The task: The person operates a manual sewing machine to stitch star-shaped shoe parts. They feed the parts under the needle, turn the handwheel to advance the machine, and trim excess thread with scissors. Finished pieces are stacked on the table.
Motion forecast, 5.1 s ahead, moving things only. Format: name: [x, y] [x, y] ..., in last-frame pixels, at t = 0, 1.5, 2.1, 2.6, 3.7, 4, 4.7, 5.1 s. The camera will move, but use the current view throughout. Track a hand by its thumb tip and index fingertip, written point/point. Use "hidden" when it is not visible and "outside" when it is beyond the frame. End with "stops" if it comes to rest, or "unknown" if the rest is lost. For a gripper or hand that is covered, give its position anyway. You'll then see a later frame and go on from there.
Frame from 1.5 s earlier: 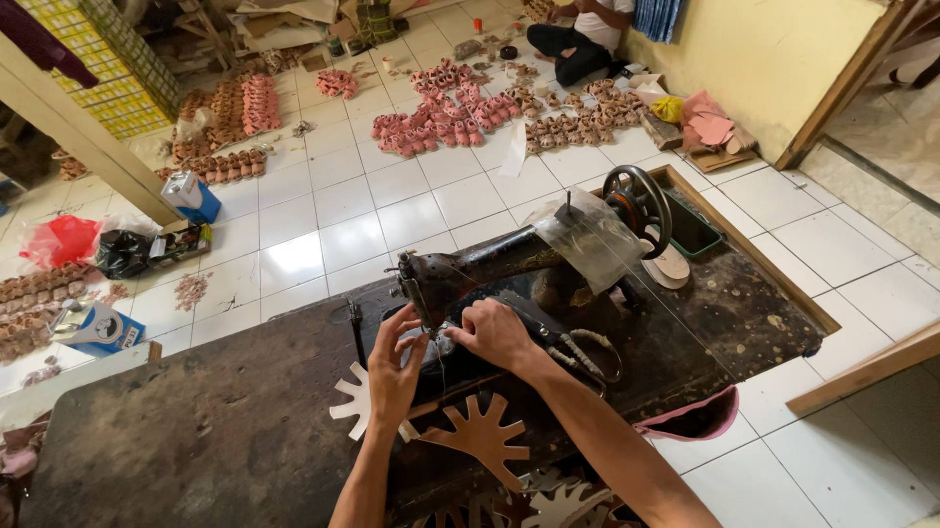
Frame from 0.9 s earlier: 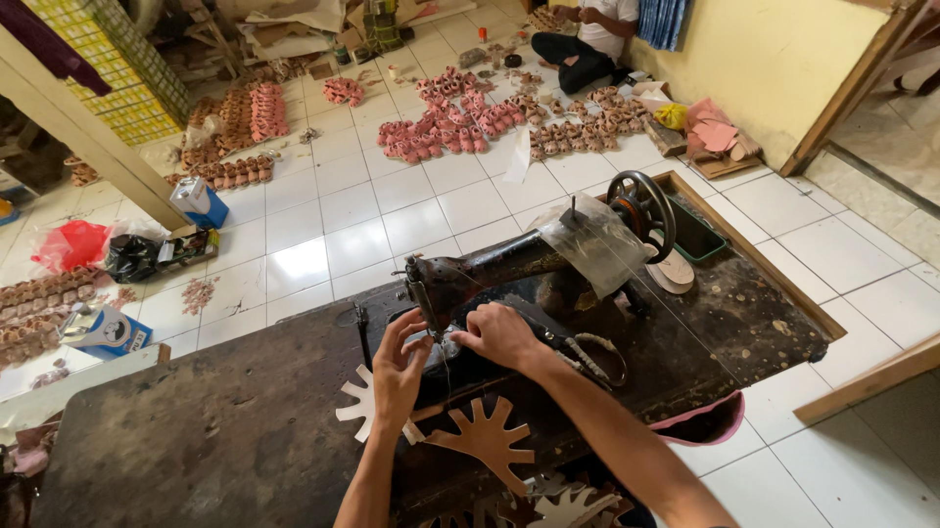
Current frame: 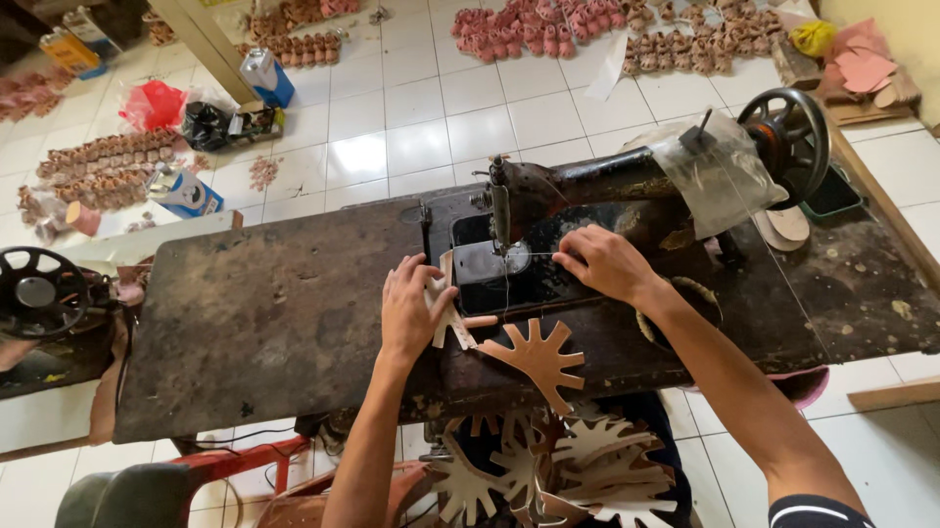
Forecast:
star-shaped leather shoe part: [445, 305] [584, 248] [595, 244] [597, 245] [594, 215] [600, 215] [613, 199] [620, 192]
left hand: [455, 286]/[432, 268] [602, 215]/[591, 188] [605, 210]/[607, 191] [607, 207]/[609, 186] [600, 174]/[599, 158] [607, 175]/[605, 160] [644, 191]/[628, 170] [650, 183]/[636, 162]
right hand: [556, 258]/[566, 250] [625, 196]/[631, 193] [615, 190]/[619, 183] [616, 162]/[613, 179] [605, 147]/[609, 151] [612, 154]/[617, 154] [622, 159]/[631, 157] [626, 145]/[627, 125]

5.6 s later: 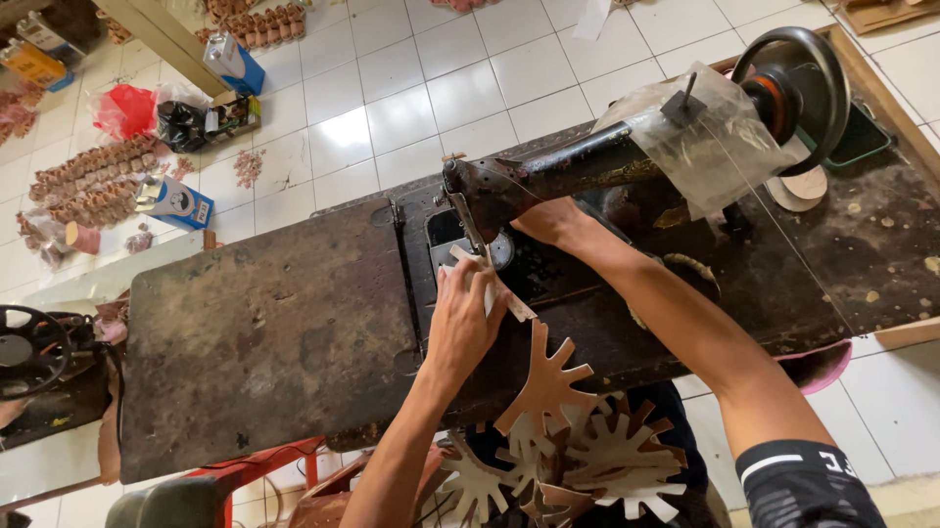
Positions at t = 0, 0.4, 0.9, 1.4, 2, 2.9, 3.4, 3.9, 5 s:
star-shaped leather shoe part: [485, 282] [485, 276] [467, 259] [490, 233] [491, 248] [471, 216] [450, 234] [431, 251] [444, 218]
star-shaped leather shoe part: [546, 386] [546, 386] [546, 386] [546, 386] [546, 386] [546, 386] [546, 386] [517, 300] [476, 293]
black sewing machine handwheel: [790, 101] [790, 101] [790, 101] [790, 101] [790, 101] [765, 106] [770, 124] [753, 127] [753, 127]
left hand: [507, 291]/[490, 271] [515, 301]/[491, 269] [512, 297]/[489, 264] [509, 273]/[476, 234] [498, 282]/[478, 236] [490, 259]/[479, 224] [488, 209]/[481, 191] [425, 220]/[430, 199] [477, 288]/[482, 276]
right hand: [501, 203]/[489, 179] [516, 213]/[512, 195] [504, 259]/[492, 251] [518, 252]/[504, 241] [527, 265]/[511, 257] [727, 120]/[743, 100] [760, 90]/[784, 80] [497, 344]/[514, 291] [522, 314]/[513, 316]

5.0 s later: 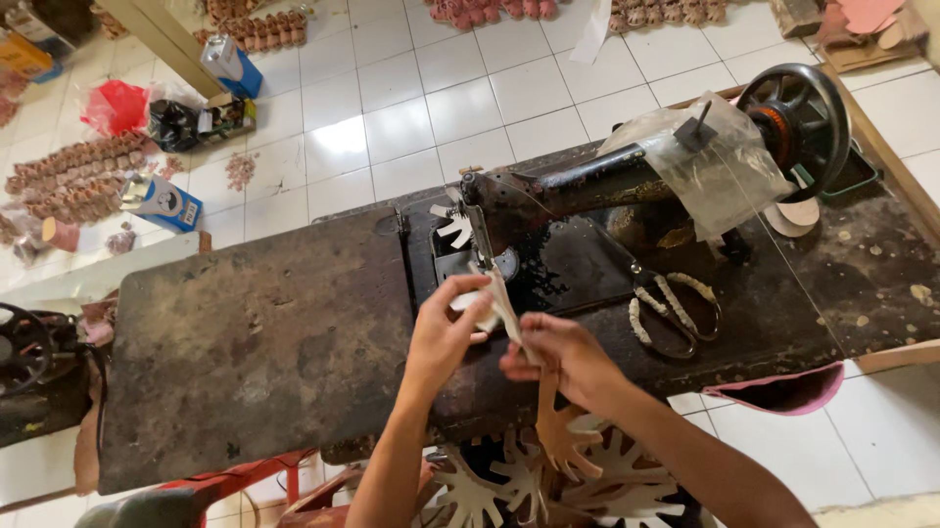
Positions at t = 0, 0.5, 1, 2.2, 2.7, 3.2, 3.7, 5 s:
star-shaped leather shoe part: [482, 305] [501, 340] [507, 342] [494, 299] [493, 286] [487, 280] [486, 271] [456, 223]
left hand: [483, 299]/[488, 287] [505, 315]/[492, 282] [506, 314]/[491, 281] [514, 313]/[492, 278] [509, 297]/[492, 286] [497, 286]/[471, 267] [496, 293]/[472, 253] [476, 269]/[477, 230]
right hand: [530, 330]/[519, 332] [518, 299]/[515, 286] [499, 218]/[488, 175] [516, 286]/[500, 273] [518, 282]/[504, 272] [521, 283]/[504, 271] [521, 283]/[504, 271] [797, 89]/[812, 62]

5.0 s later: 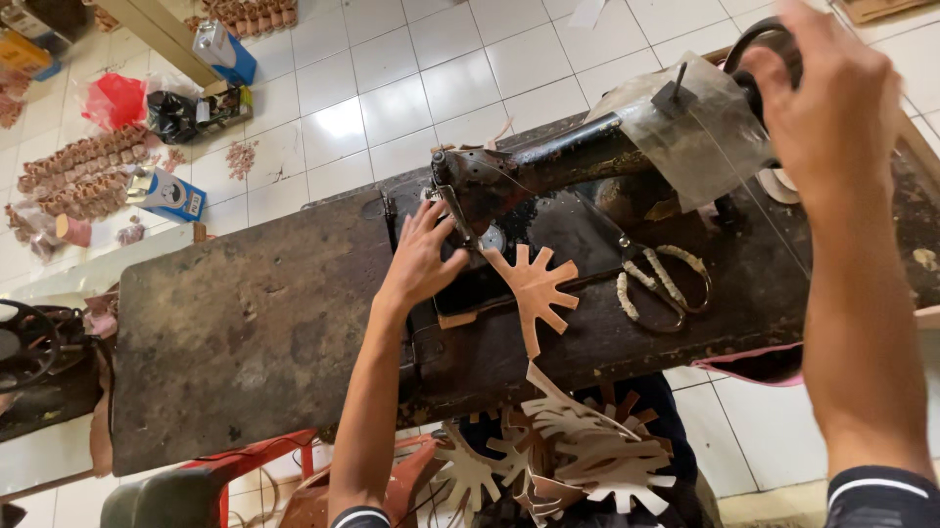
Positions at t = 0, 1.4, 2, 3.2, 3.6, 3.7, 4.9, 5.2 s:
star-shaped leather shoe part: [535, 289] [465, 308] [483, 323] [458, 294] stops
left hand: [462, 252]/[462, 211] [434, 261]/[427, 238] [478, 297]/[465, 267] [438, 122]/[433, 103] [374, 185]/[376, 173] [410, 241]/[415, 227] [515, 291]/[517, 269] [509, 289]/[511, 277]
right hand: [786, 41]/[803, 9] [489, 337]/[480, 334] [496, 299]/[497, 280] [433, 111]/[442, 110] [477, 185]/[481, 174] [497, 226]/[499, 223] [530, 286]/[519, 277] [529, 289]/[520, 281]

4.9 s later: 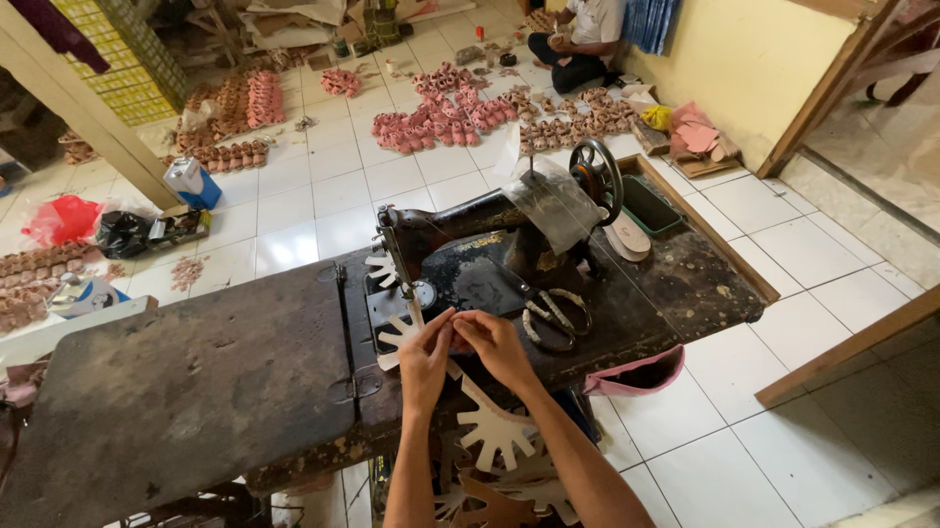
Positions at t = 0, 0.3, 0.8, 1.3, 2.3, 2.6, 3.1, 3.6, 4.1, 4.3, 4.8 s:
left hand: [449, 325]/[450, 310] [444, 324]/[445, 318] [446, 327]/[445, 329] [443, 324]/[441, 323] [447, 322]/[447, 311] [448, 323]/[447, 311] [447, 322]/[448, 313] [447, 323]/[447, 313] [475, 335]/[469, 299] [473, 334]/[471, 297] [471, 333]/[477, 296]
right hand: [460, 322]/[452, 320] [460, 324]/[453, 323] [461, 324]/[452, 328] [457, 326]/[450, 324] [457, 326]/[450, 322] [456, 326]/[449, 322] [457, 326]/[450, 322] [456, 327]/[450, 323] [474, 306]/[461, 302] [467, 312]/[458, 308] [454, 346]/[459, 287]

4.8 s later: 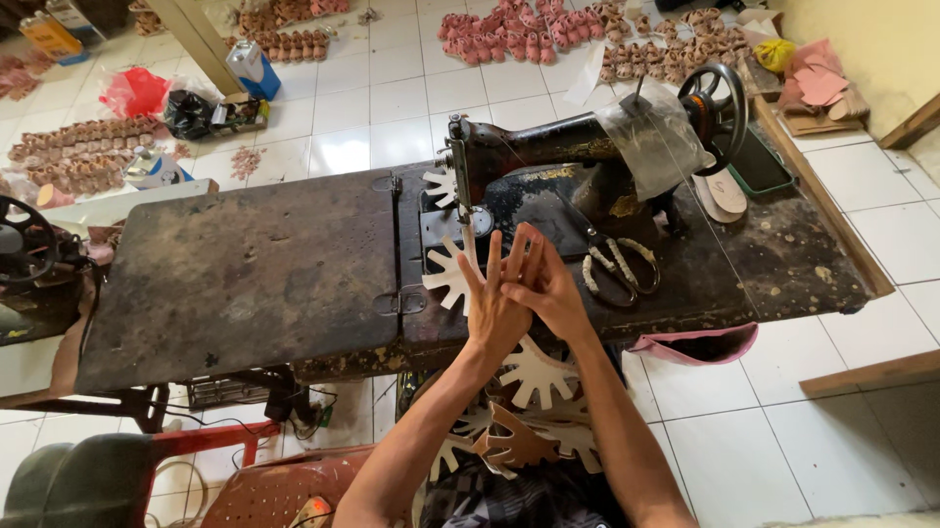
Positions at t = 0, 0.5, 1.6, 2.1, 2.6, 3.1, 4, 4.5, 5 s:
right hand: [507, 288]/[522, 229] [511, 281]/[521, 236] [506, 271]/[514, 243] [513, 264]/[522, 250] [517, 258]/[521, 252] [514, 259]/[516, 243] stops

